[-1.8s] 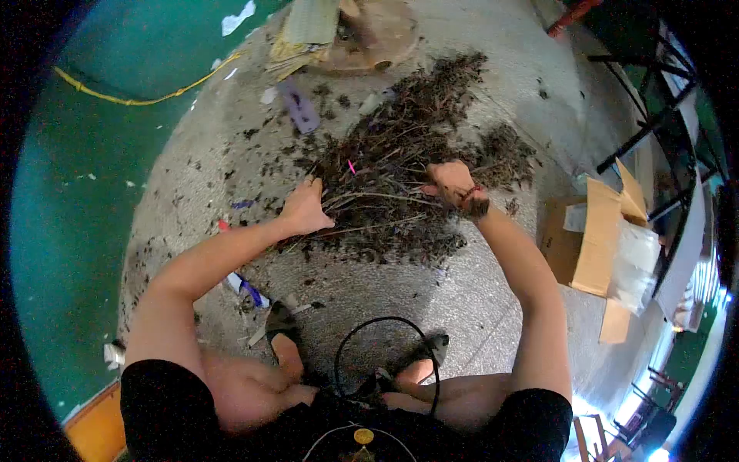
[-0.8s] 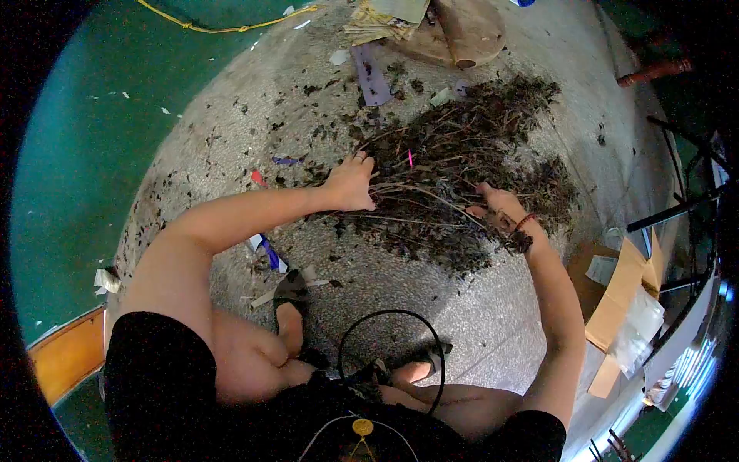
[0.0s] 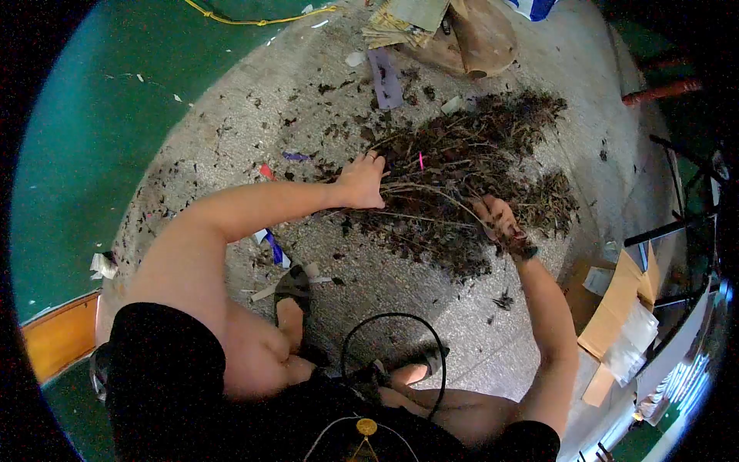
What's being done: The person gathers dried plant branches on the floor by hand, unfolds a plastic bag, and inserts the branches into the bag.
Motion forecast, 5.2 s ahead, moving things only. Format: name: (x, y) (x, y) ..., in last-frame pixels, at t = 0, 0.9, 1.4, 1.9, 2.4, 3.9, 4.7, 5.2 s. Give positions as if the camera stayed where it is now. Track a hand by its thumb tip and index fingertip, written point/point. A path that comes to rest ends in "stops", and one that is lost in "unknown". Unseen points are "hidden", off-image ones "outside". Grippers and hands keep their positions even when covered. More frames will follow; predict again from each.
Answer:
bundle of dried plant branches: (448, 176) (431, 162) (439, 169) (436, 170) (439, 170) (427, 170) (433, 177) (429, 166)
left hand: (379, 204)/(376, 164) (405, 216)/(371, 170) (397, 208)/(372, 167) (390, 204)/(371, 164) (386, 201)/(369, 165) (404, 215)/(371, 163) (399, 209)/(376, 163) (393, 220)/(380, 170)
right hand: (482, 206)/(486, 207) (432, 174)/(440, 171) (448, 178)/(448, 178) (507, 179)/(501, 154) (509, 198)/(511, 172) (473, 164)/(462, 151) (484, 217)/(467, 224) (438, 206)/(425, 207)

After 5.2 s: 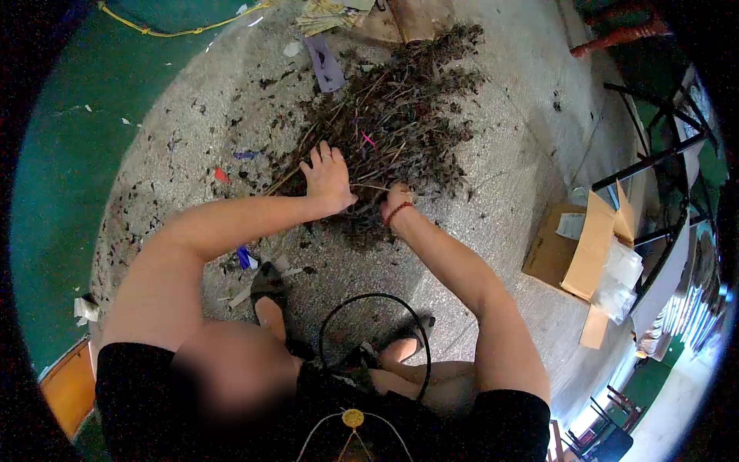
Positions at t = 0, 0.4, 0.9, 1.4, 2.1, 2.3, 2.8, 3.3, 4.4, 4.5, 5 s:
bundle of dried plant branches: (379, 139) (378, 154) (373, 171) (371, 170) (369, 176) (369, 177) (373, 172) (376, 176) (367, 179) (368, 179) (362, 182)
left hand: (351, 197)/(330, 150) (322, 198)/(318, 157) (312, 209)/(318, 164) (312, 209)/(319, 163) (313, 205)/(318, 161) (312, 205)/(319, 161) (314, 208)/(320, 160) (310, 209)/(322, 164) (310, 213)/(327, 174) (311, 215)/(327, 175) (308, 220)/(325, 181)
right hand: (395, 177)/(382, 181) (456, 216)/(458, 220) (439, 167)/(429, 111) (435, 120)/(421, 100) (446, 155)/(433, 121) (446, 158)/(438, 130) (449, 154)/(457, 123) (448, 111)/(457, 134) (448, 99)/(444, 98) (441, 93)/(439, 94) (414, 139)/(413, 136)

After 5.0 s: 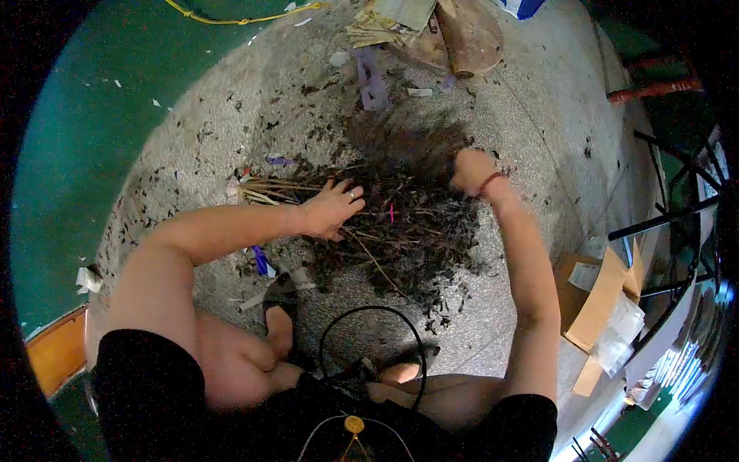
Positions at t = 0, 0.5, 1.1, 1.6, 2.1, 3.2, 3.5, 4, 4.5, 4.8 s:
bundle of dried plant branches: (395, 213) (374, 208) (394, 198) (411, 189) (407, 166) (415, 174) (417, 182) (405, 194) stops
large clear plastic bag: (621, 331) (621, 331) (621, 331) (621, 331) (621, 331) (621, 331) (621, 331) (619, 328) (676, 313) (615, 222)
left hand: (335, 240)/(357, 204) (347, 245)/(394, 208) unknown
right hand: (452, 177)/(451, 174) (444, 191)/(443, 188) (506, 205)/(517, 198) (450, 218)/(441, 224) (443, 180)/(430, 183) (438, 199)/(447, 204) (575, 219)/(577, 216) (613, 317)/(611, 318) (688, 312)/(683, 307) (562, 276)/(571, 273)

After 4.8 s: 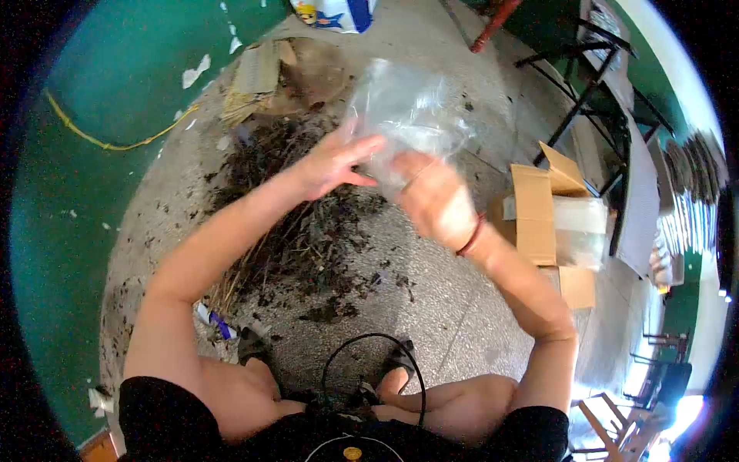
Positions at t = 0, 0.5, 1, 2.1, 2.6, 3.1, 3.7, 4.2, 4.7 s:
large clear plastic bag: (404, 121) (377, 149) (372, 167) (387, 158) (397, 118) (369, 123) (463, 102) (468, 114) (453, 148)
left hand: (371, 139)/(381, 127) (336, 142)/(340, 141) (335, 132)/(337, 136) (396, 207)/(397, 139) (275, 42)/(282, 45) (255, 6)/(255, 33) (314, 6)/outside (373, 120)/(375, 126) (357, 123)/(354, 130)
right hand: (403, 196)/(404, 188) (425, 205)/(435, 190) (439, 163)/(468, 135) (476, 125)/(466, 127) (522, 124)/(528, 140) (490, 145)/(497, 153) (540, 109)/(528, 116) (536, 134)/(530, 136) (553, 150)/(547, 158)

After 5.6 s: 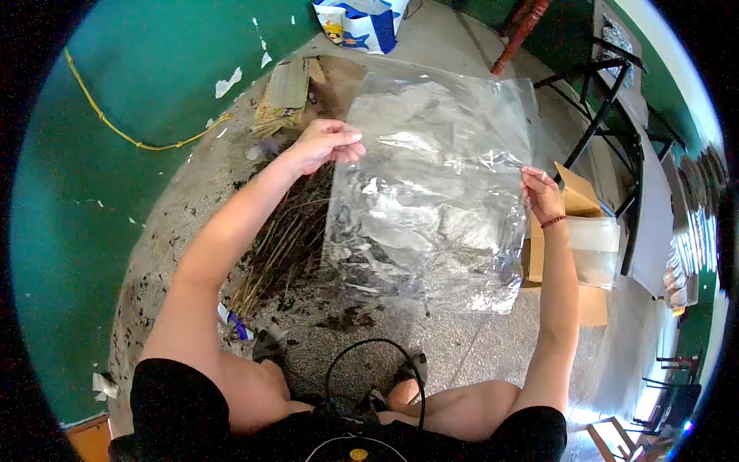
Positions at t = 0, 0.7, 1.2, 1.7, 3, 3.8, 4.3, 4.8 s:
large clear plastic bag: (430, 191) (397, 219) (348, 245) (349, 243) (438, 93) (387, 158) (369, 175) (358, 175)
left hand: (357, 134)/(360, 137) (379, 162)/(382, 139) (371, 177)/(375, 157) (372, 170)/(379, 153) (368, 114)/(338, 105) (311, 74)/(312, 84) (332, 104)/(331, 117) (313, 106)/(314, 115)
right hand: (525, 177)/(522, 171) (493, 163)/(504, 153) (378, 166)/(384, 150) (398, 150)/(399, 146) (566, 97)/(555, 84) (524, 137)/(521, 137) (405, 186)/(407, 188) (430, 167)/(432, 168)

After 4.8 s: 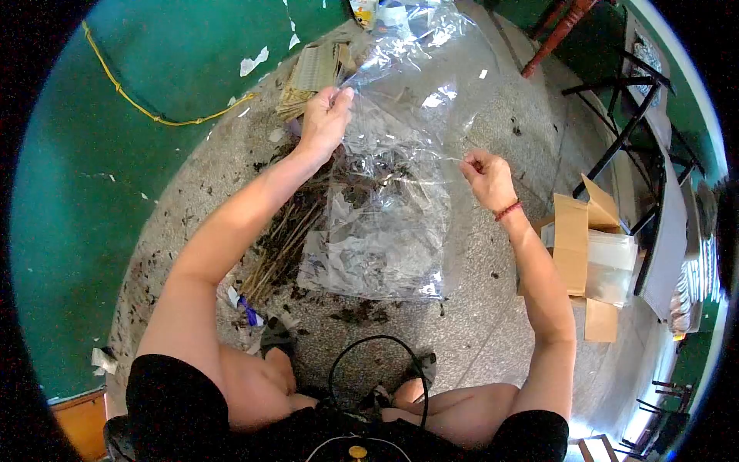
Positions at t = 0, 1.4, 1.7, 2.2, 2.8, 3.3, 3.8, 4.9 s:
large clear plastic bag: (393, 167) (415, 210) (442, 193) (463, 131) (536, 76) (485, 104) (458, 124) (408, 122)
left hand: (351, 91)/(351, 100) (382, 140)/(367, 140) (357, 107)/(346, 120) (368, 92)/(365, 74) (381, 93)/(389, 89) (480, 297)/(492, 182) (399, 155)/(395, 178) (306, 90)/(318, 99)
right hand: (465, 167)/(467, 167) (472, 158)/(468, 162) (505, 152)/(500, 154) (536, 137)/(528, 138) (636, 120)/(630, 111) (569, 104)/(567, 103) (589, 138)/(587, 135) (645, 249)/(645, 246)

